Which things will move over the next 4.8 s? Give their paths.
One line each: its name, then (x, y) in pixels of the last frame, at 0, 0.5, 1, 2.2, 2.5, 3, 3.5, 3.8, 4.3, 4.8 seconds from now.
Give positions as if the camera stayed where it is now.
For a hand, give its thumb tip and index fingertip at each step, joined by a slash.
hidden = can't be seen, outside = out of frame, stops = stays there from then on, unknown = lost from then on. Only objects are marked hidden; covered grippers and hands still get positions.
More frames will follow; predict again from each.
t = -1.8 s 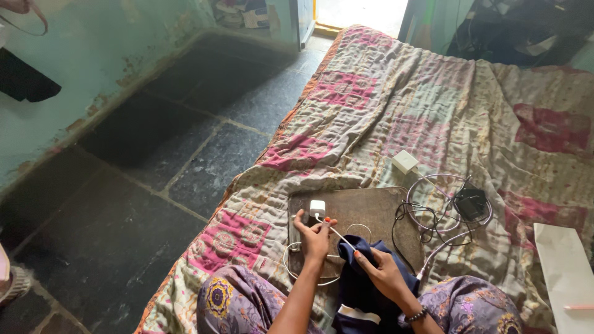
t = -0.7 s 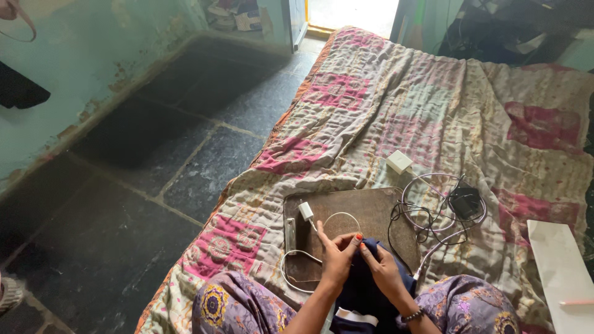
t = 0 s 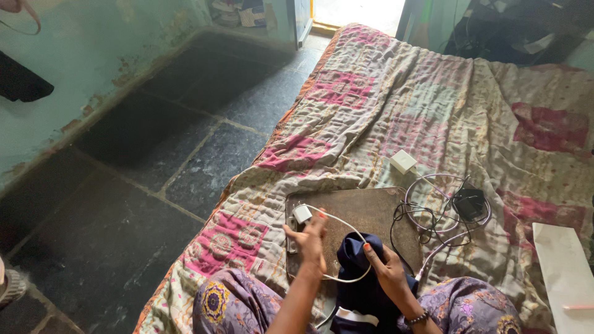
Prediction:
left hand: (324, 218)/(284, 225) (354, 232)/(360, 231) (356, 235)/(363, 234) (332, 213)/(341, 216) (363, 239)/(369, 240) (361, 238)/(366, 242) (355, 231)/(357, 230) (358, 235)/(356, 235) (345, 225)/(346, 224) (360, 236)/(361, 233)
right hand: (367, 247)/(361, 254) (364, 249)/(358, 254) (367, 248)/(361, 251) (365, 246)/(360, 254) (370, 249)/(362, 240) (364, 249)/(361, 255) (363, 248)/(357, 245) (364, 249)/(360, 247) (378, 241)/(373, 241) (366, 250)/(357, 250)

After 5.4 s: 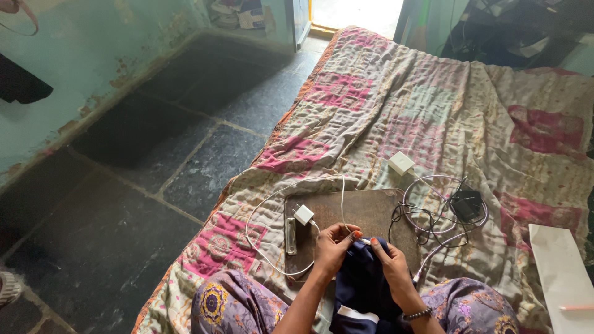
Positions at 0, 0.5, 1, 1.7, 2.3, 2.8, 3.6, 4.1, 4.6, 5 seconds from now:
white charger with white cable: (304, 215) (304, 215) (304, 212) (321, 233) (339, 224) (360, 236) (276, 207) (291, 215) (355, 240) (359, 247)
navy blue cloth with white patch: (364, 283) (370, 279) (372, 281) (369, 279) (370, 280) (366, 288) (368, 295) (374, 279) (369, 286) (369, 287)
left hand: (358, 234)/(358, 231) (346, 240)/(338, 231) (321, 241)/(300, 212) (331, 239)/(318, 222) (342, 229)/(327, 208) (372, 244)/(351, 212) (281, 207)/(269, 205) (277, 215)/(290, 199) (353, 233)/(357, 228) (359, 242)/(362, 220)
right hand: (375, 241)/(365, 244) (391, 235)/(390, 233) (397, 233)/(400, 228) (391, 237)/(391, 233) (379, 242)/(381, 231) (361, 255)/(364, 240) (346, 272)/(349, 273) (397, 233)/(395, 228) (356, 257)/(363, 235) (361, 259)/(364, 247)

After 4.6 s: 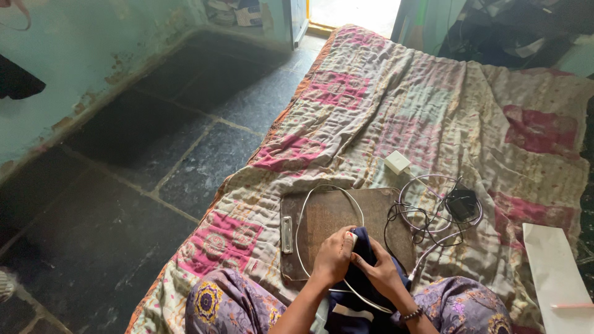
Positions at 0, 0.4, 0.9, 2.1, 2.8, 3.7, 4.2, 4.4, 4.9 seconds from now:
white charger with white cable: (352, 239) (356, 247) (355, 253) (358, 258) (348, 243) (355, 247) (358, 249) (358, 254) (355, 247)
left hand: (349, 233)/(354, 227) (356, 242)/(359, 220) (350, 240)/(353, 221) (357, 245)/(364, 237) (344, 231)/(354, 222) (360, 238)/(364, 228) (365, 242)/(359, 234) (364, 245)/(353, 225) (364, 245)/(352, 222)
right hand: (352, 257)/(360, 235) (358, 258)/(360, 246) (365, 245)/(360, 244) (365, 247)/(361, 243) (356, 255)/(356, 248) (352, 266)/(366, 249) (368, 242)/(366, 241) (366, 246)/(362, 247) (377, 236)/(370, 242)

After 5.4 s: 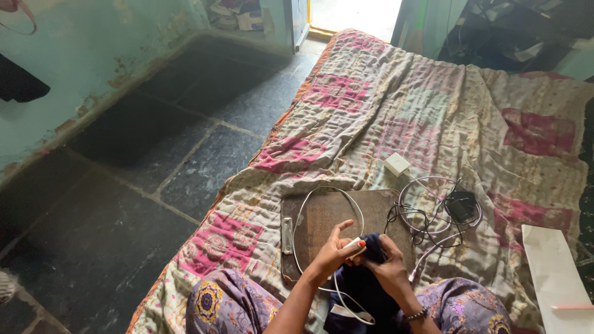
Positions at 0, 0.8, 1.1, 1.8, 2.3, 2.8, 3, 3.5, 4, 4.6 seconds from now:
left hand: (362, 242)/(351, 222) (363, 242)/(357, 222) (366, 248)/(361, 225) (368, 259)/(363, 228) (368, 262)/(366, 226) (369, 246)/(368, 240) (365, 244)/(363, 237) (365, 249)/(365, 239) (372, 250)/(372, 246) (359, 242)/(357, 236)
right hand: (358, 259)/(362, 244) (373, 242)/(367, 242) (367, 249)/(363, 248) (372, 243)/(368, 248) (371, 244)/(367, 246) (379, 240)/(375, 242) (378, 240)/(375, 240) (368, 246)/(365, 244) (380, 241)/(374, 244) (355, 258)/(364, 242)

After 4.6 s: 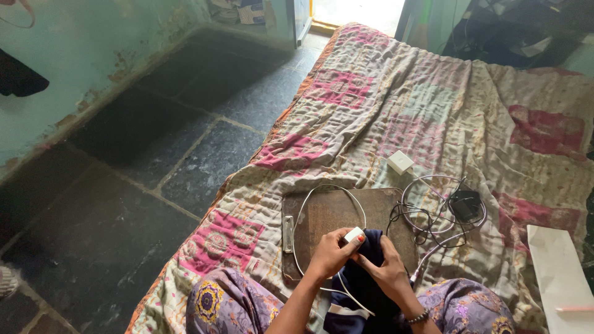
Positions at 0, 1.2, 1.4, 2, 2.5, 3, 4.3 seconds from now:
white charger with white cable: (355, 237) (360, 242) (360, 242) (357, 241) (358, 241) (361, 243) (368, 251)
left hand: (360, 240)/(358, 234) (365, 246)/(361, 239) (364, 246)/(361, 239) (363, 245)/(359, 240) (363, 244)/(359, 237) (366, 242)/(363, 238) (372, 252)/(369, 249)
right hand: (355, 256)/(365, 240) (364, 254)/(365, 247) (367, 255)/(364, 246) (366, 252)/(371, 245) (365, 246)/(369, 241) (375, 238)/(370, 242) (379, 239)/(373, 245)

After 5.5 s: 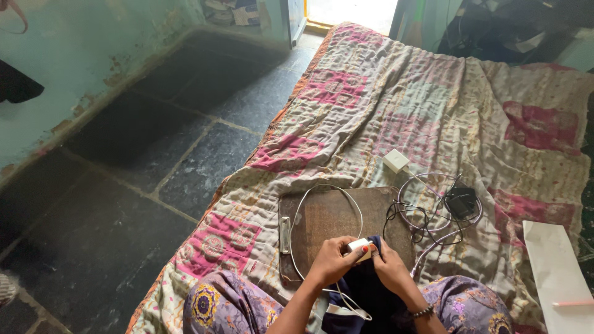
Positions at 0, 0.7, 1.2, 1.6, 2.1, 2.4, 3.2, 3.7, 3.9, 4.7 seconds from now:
white charger with white cable: (360, 249) (361, 247) (365, 247) (359, 243) (361, 248) (359, 244) (342, 227) (348, 232) (319, 222) (326, 226)
left hand: (365, 250)/(364, 246) (366, 246)/(366, 243) (368, 247)/(369, 244) (364, 245)/(362, 238) (365, 245)/(363, 242) (362, 242)/(364, 240) (340, 223)/(349, 227) (343, 228)/(350, 231) (316, 220)/(322, 221) (338, 235)/(346, 240)
right hand: (372, 246)/(371, 242) (374, 239)/(371, 240) (383, 235)/(377, 240) (374, 239)/(372, 235) (372, 241)/(375, 233) (374, 241)/(367, 243) (353, 255)/(346, 261) (352, 254)/(344, 257) (353, 258)/(349, 266) (356, 254)/(348, 255)

